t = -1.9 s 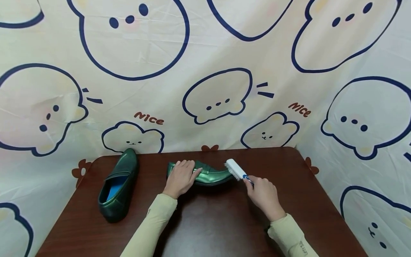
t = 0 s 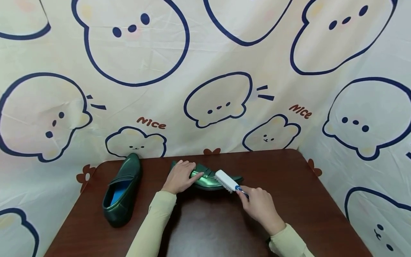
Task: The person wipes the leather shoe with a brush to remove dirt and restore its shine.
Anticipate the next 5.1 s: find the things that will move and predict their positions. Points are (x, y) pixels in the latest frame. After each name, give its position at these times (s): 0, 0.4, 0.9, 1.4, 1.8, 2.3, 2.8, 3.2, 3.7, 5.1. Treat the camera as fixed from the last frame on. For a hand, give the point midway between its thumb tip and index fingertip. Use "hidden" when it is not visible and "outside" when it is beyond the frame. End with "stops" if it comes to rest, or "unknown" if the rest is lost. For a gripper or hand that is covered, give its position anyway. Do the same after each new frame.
white and blue shoe brush: (233, 186) (249, 182) (231, 188) (251, 182) (235, 187) (248, 184) (251, 182) (251, 182) (236, 177) (237, 175)
left hand: (195, 174) (195, 175) (195, 174) (196, 174) (196, 173) (196, 174) (195, 176) (192, 191) (200, 188) (193, 181)
right hand: (234, 191) (250, 187) (232, 193) (252, 188) (237, 192) (247, 188) (252, 187) (251, 187) (236, 184) (236, 182)

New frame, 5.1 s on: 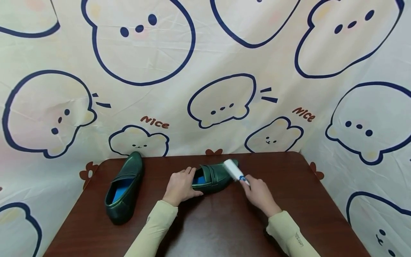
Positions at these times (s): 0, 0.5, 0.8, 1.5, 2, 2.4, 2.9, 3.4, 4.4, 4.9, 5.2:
white and blue shoe brush: (239, 176) (238, 179) (245, 170) (237, 177) (243, 168) (224, 174) (242, 165) (226, 173) (227, 172) (240, 165) (239, 166)
right hand: (238, 183) (238, 185) (245, 176) (237, 182) (241, 175) (223, 181) (240, 171) (225, 179) (226, 178) (239, 170) (238, 171)

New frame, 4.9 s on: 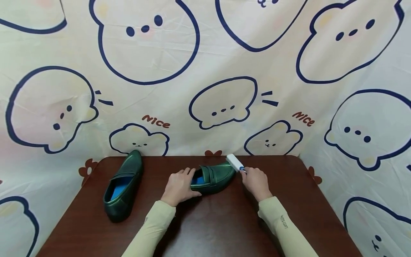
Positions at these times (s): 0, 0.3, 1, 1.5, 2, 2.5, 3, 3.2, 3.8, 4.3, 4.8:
green leather loafer: (205, 180) (204, 180) (209, 176) stops
white and blue shoe brush: (240, 167) (238, 168) (224, 166) (226, 168) (249, 165) (231, 167) (245, 163) (231, 166) (247, 164) (247, 162) (242, 161)
right hand: (238, 172) (237, 173) (223, 171) (225, 174) (246, 173) (230, 172) (242, 170) (231, 171) (244, 172) (245, 170) (239, 167)

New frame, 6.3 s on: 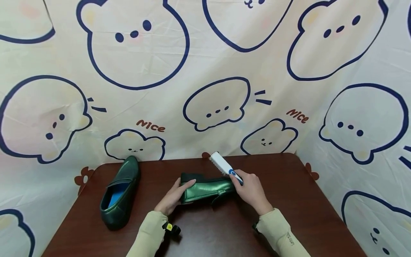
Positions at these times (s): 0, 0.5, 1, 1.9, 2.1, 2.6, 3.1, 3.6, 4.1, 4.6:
green leather loafer: (209, 188) (205, 180) (206, 175) stops
white and blue shoe brush: (228, 169) (220, 170) (195, 191) (213, 176) (198, 187) (215, 178) (197, 187) (208, 181) (198, 191) (212, 179)
left hand: (187, 179) (183, 175) stops
right hand: (227, 175) (219, 177) (196, 198) (211, 186) (199, 194) (212, 187) (198, 195) (208, 189) (200, 196) (212, 186)

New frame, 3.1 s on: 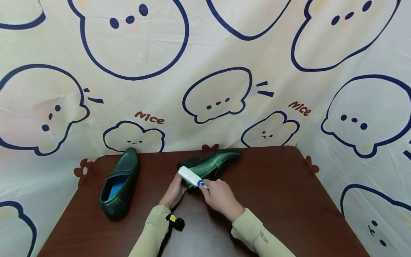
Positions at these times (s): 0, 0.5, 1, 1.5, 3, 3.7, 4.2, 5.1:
white and blue shoe brush: (197, 181) (207, 174) (198, 185) (212, 172) (210, 172) (226, 161) (215, 173) (220, 168)
right hand: (198, 189) (207, 182) (200, 189) (212, 179) (210, 173) (223, 164) (214, 174) (219, 170)

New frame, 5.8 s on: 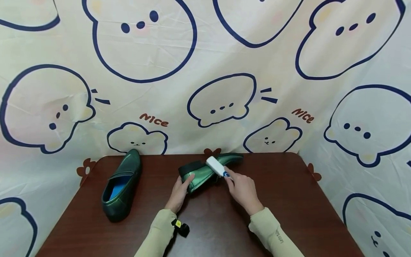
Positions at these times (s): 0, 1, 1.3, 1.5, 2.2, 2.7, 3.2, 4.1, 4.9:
white and blue shoe brush: (222, 171) (229, 164) (221, 170) (221, 170) (233, 164) (238, 164) (231, 166) (233, 165) (246, 164)
right hand: (222, 173) (228, 167) (219, 172) (220, 171) (232, 165) (236, 165) (230, 167) (232, 168) (245, 165)

